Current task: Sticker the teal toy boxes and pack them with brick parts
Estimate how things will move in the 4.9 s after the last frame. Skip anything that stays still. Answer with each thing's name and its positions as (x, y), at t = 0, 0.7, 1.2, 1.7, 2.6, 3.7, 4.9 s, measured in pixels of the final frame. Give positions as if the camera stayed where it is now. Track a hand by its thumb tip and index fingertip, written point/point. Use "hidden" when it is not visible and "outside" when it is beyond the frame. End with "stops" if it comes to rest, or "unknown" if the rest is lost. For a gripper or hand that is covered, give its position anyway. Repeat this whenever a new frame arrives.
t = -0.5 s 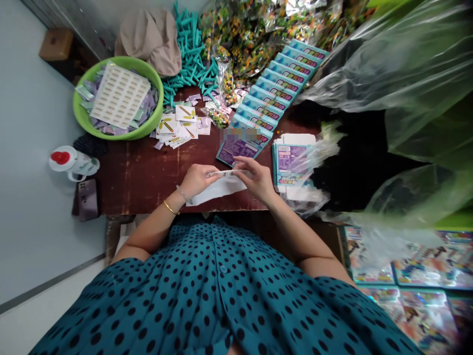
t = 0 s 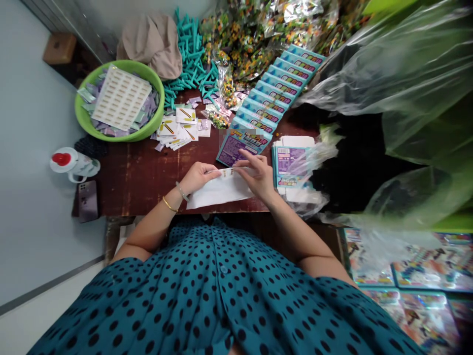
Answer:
white sticker backing sheet: (220, 190) (216, 192) (210, 183) (206, 182) (219, 192) (216, 183) (210, 186)
left hand: (222, 174)/(221, 179) (214, 173)/(212, 179) (205, 167)/(205, 174) (202, 164)/(203, 172) (215, 163)/(219, 159) (209, 173)/(204, 173) (208, 177)/(207, 178)
right hand: (236, 168)/(239, 149) (304, 78)/(331, 40) (293, 72)/(310, 41) (304, 44)/(304, 48) (255, 122)/(258, 127) (289, 72)/(289, 76) (231, 174)/(228, 173)

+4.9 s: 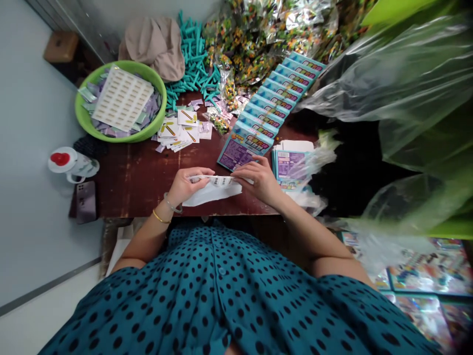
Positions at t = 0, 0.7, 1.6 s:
left hand: (211, 180)/(210, 181) (209, 177)/(200, 180) (184, 170)/(181, 175)
right hand: (233, 178)/(230, 176) (228, 184)/(218, 176) (297, 70)/(315, 40)

